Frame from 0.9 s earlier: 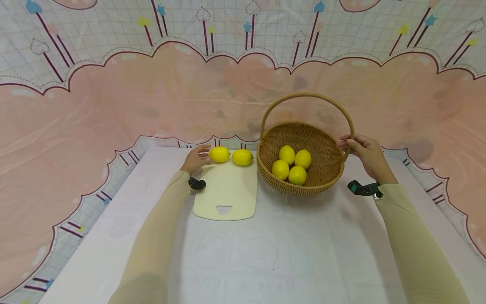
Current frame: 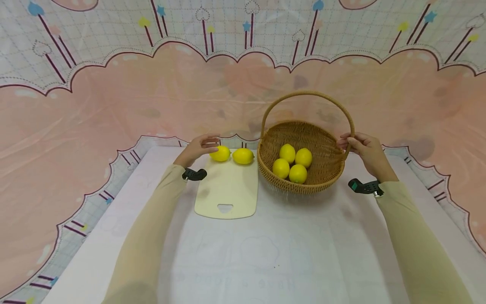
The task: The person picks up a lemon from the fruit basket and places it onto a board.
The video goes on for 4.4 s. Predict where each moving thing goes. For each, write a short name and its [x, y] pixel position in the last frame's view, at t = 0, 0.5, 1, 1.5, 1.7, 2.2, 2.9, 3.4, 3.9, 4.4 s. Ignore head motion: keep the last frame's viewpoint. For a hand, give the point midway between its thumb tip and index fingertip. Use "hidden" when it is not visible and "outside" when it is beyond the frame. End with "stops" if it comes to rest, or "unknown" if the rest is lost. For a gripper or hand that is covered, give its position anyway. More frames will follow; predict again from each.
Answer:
left hand: [214, 142] [238, 139] [260, 135] [282, 141] [290, 143] [301, 155] [298, 166] [295, 170] stops

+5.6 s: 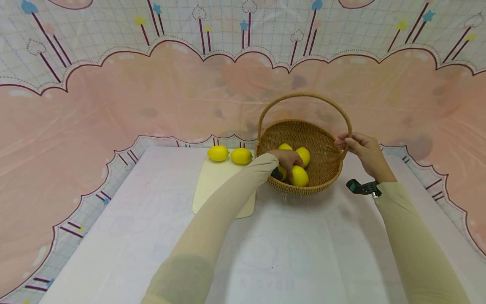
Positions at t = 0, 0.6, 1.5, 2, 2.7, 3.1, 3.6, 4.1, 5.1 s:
yellow lemon: [299, 177] [300, 177] [300, 176] [304, 171] [309, 155] [309, 143] [289, 140] [265, 139] [235, 154]
left hand: [294, 177] [297, 176] [297, 177] [301, 171] [307, 154] [306, 143] [286, 139] [261, 138] [232, 152]

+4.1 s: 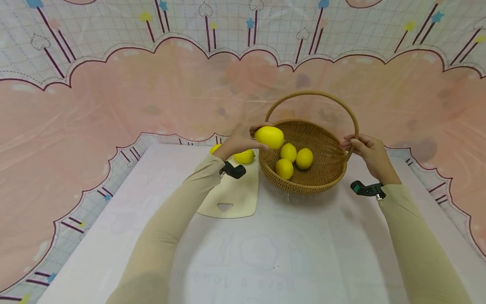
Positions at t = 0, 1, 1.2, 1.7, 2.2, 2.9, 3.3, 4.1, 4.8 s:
yellow lemon: [270, 138] [239, 152] [241, 156] [241, 163] [242, 167] stops
left hand: [265, 137] [235, 151] [236, 156] [237, 162] [238, 166] [235, 169] stops

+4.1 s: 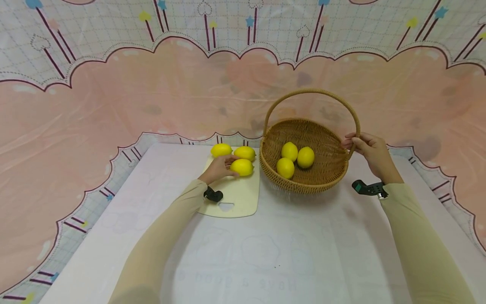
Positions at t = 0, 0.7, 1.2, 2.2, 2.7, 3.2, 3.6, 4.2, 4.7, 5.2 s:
left hand: [234, 167] [235, 166] [236, 167] [233, 164] [234, 150] [257, 142] [278, 139] [293, 149] [291, 156] [286, 162]

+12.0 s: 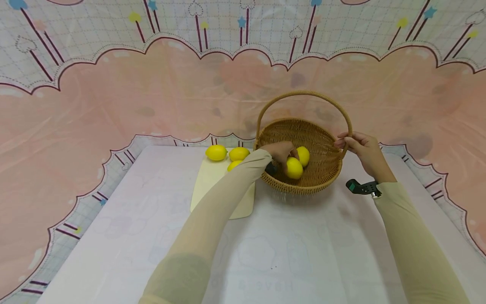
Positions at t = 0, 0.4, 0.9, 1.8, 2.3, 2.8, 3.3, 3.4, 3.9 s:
yellow lemon: [293, 168] [297, 163] [301, 154] [303, 132] [287, 134] [265, 144] [247, 162] [245, 166] [238, 176]
left hand: [289, 167] [292, 162] [296, 152] [297, 133] [282, 133] [259, 144] [241, 162] [238, 166] [231, 177]

